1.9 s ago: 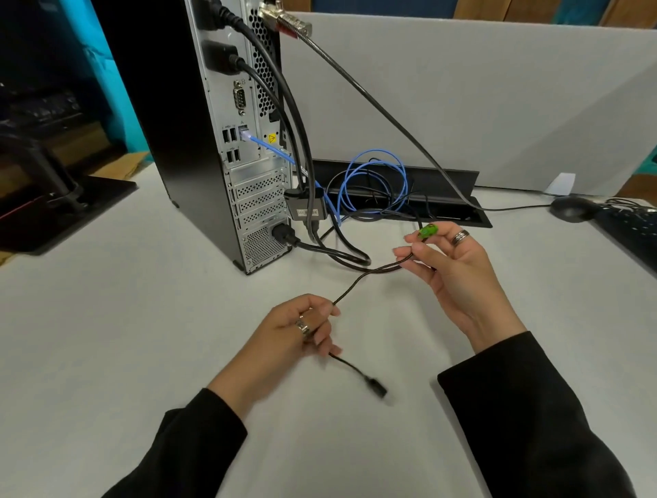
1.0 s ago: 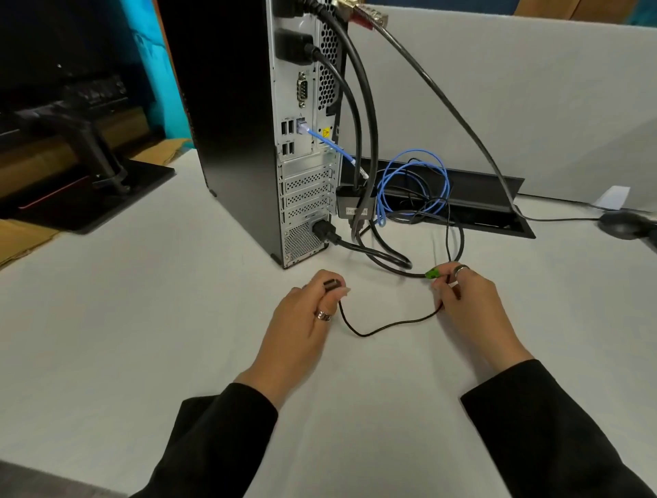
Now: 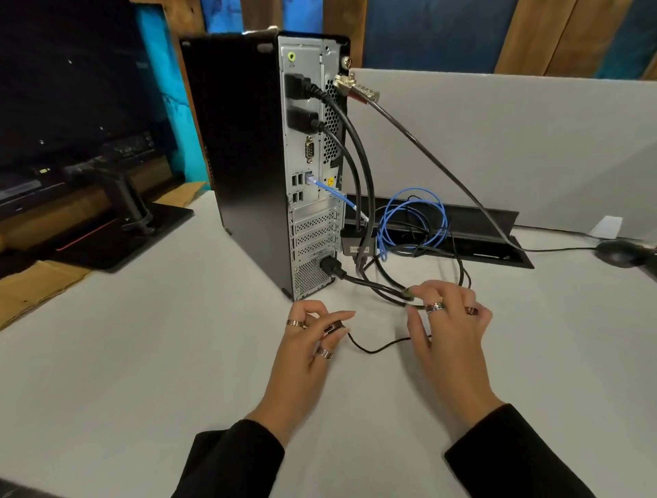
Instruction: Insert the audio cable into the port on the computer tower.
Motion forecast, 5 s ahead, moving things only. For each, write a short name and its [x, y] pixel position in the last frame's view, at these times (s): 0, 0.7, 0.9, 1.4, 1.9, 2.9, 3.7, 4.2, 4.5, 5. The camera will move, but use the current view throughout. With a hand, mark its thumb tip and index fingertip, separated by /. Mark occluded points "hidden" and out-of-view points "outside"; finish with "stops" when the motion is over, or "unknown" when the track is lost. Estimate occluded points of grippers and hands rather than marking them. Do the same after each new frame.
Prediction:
thin black cable with USB plug: [370, 352] [323, 325] [320, 328] [321, 335] [318, 326] [308, 198] [301, 186] [300, 182] [300, 180] [322, 203]
left hand: [343, 327]/[357, 311] [334, 331]/[325, 326] [332, 338]/[322, 325] [341, 348]/[324, 331] [329, 340]/[317, 330] [295, 173]/[288, 25] [293, 176]/[288, 31] stops
right hand: [414, 305]/[406, 292] [335, 340]/[317, 340] [330, 342]/[313, 333] [332, 338]/[313, 335] [322, 344]/[311, 348] [315, 193]/[322, 213] [306, 175]/[316, 181] [305, 179]/[313, 169] [301, 188]/[312, 174] [311, 323]/[320, 313]

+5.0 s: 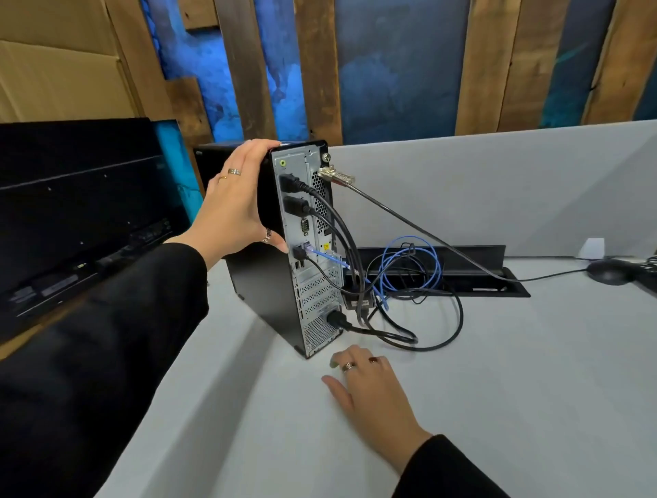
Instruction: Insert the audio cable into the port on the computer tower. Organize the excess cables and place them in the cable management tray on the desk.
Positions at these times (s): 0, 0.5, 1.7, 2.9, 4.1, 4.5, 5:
black computer tower: [272, 252] [272, 252] [265, 228] [262, 218] [263, 206] [261, 203] [256, 200]
left hand: [292, 250]/[279, 146] [294, 252]/[245, 163] [313, 312]/[264, 278] [306, 282]/[260, 258] [318, 264]/[277, 246] [321, 257]/[281, 244] [322, 255]/[281, 243]
right hand: [323, 377]/[331, 367] [342, 363]/[358, 338] [303, 343]/[331, 331] [297, 314]/[323, 296] [326, 293]/[332, 275] [328, 289]/[336, 274] [329, 287]/[337, 271]

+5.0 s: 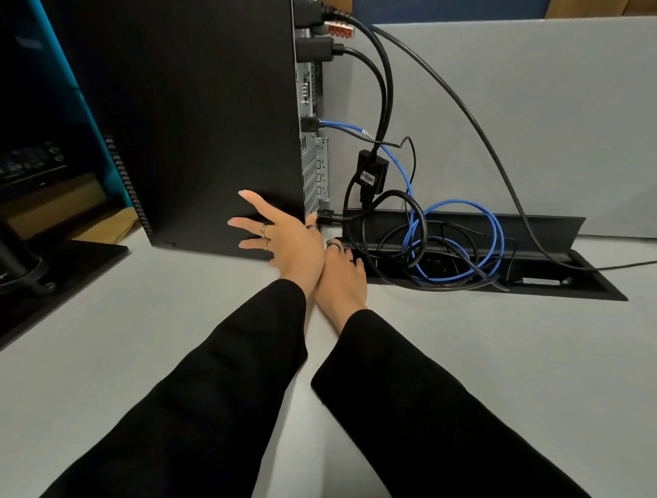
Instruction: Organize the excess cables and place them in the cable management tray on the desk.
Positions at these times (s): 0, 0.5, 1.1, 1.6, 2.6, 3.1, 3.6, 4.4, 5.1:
coiled blue network cable: [455, 241] [455, 241] [463, 238] [465, 229] [464, 226] [462, 229] [464, 233] [453, 225] [442, 239]
left hand: [308, 217]/[242, 194] [309, 216]/[243, 194] [377, 273]/[360, 249] [410, 279]/[412, 274] [403, 270]/[400, 268] [394, 260]/[381, 280] [398, 260]/[388, 279] [462, 260]/[445, 232] [428, 241]/[413, 233]
right hand: [316, 267]/[329, 242] [321, 264]/[332, 240] [441, 285]/[431, 279] [437, 276]/[440, 264] [436, 271]/[437, 243] [437, 273]/[436, 255] [440, 274]/[439, 270] [488, 229]/[487, 210] [468, 248]/[467, 234]

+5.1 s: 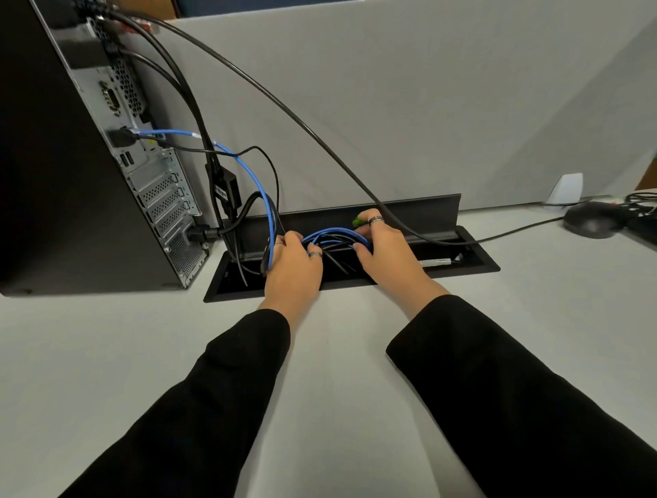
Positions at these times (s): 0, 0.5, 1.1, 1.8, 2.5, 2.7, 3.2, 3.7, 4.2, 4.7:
thin black cable with USB plug: [241, 152] [241, 152] [241, 152] [241, 152] [261, 154] [253, 146] [229, 196] [189, 187] [187, 179] [195, 178]
coiled blue network cable: [334, 236] [332, 252] [281, 248] [283, 233] [280, 232] [281, 231] [271, 228] [271, 228] [274, 229] [230, 238]
left hand: [311, 241]/[301, 234] [315, 253]/[309, 254] [325, 268]/[322, 279] [248, 273]/[261, 254] [291, 255]/[295, 247] [292, 251]/[295, 256] [261, 270]/[258, 243] [265, 258]/[265, 259] [250, 269]/[248, 274] [238, 274]/[253, 265]
right hand: [354, 242]/[353, 227] [356, 250]/[355, 238] [338, 258]/[345, 256] [295, 235]/[296, 213] [308, 221]/[298, 230] [304, 219]/[297, 233] [262, 258]/[265, 258] [267, 268]/[278, 282] [274, 236]/[283, 212] [294, 229]/[307, 209]

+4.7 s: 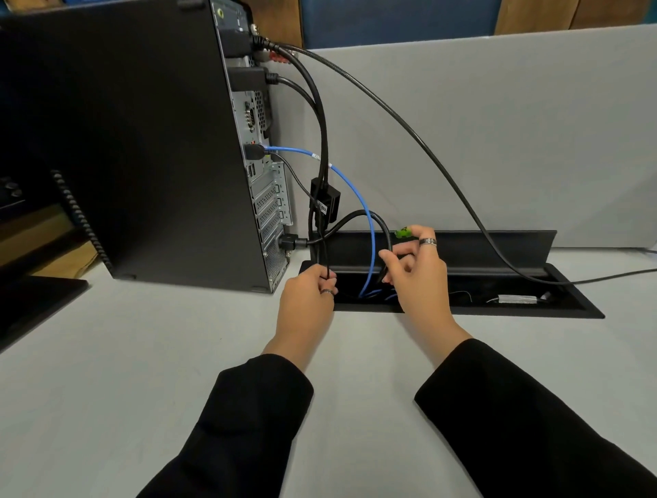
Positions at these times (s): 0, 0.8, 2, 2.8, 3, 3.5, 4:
coiled blue network cable: [373, 252] [373, 252] [373, 252] [373, 252] [373, 252] [349, 243] [347, 244]
thick black power cable: [363, 214] [351, 240] [344, 247] [334, 252] stops
left hand: [321, 285]/[335, 278] [346, 291]/[353, 289] [349, 280]/[347, 290] [332, 280]/[328, 266] [337, 282]/[324, 261] [338, 285]/[325, 259] [339, 281]/[334, 260]
right hand: [385, 248]/[399, 230] [353, 295]/[372, 276] [367, 263]/[376, 254] [352, 271]/[363, 256] [359, 245]/[363, 242] [349, 249]/[349, 260] [344, 246]/[343, 255]

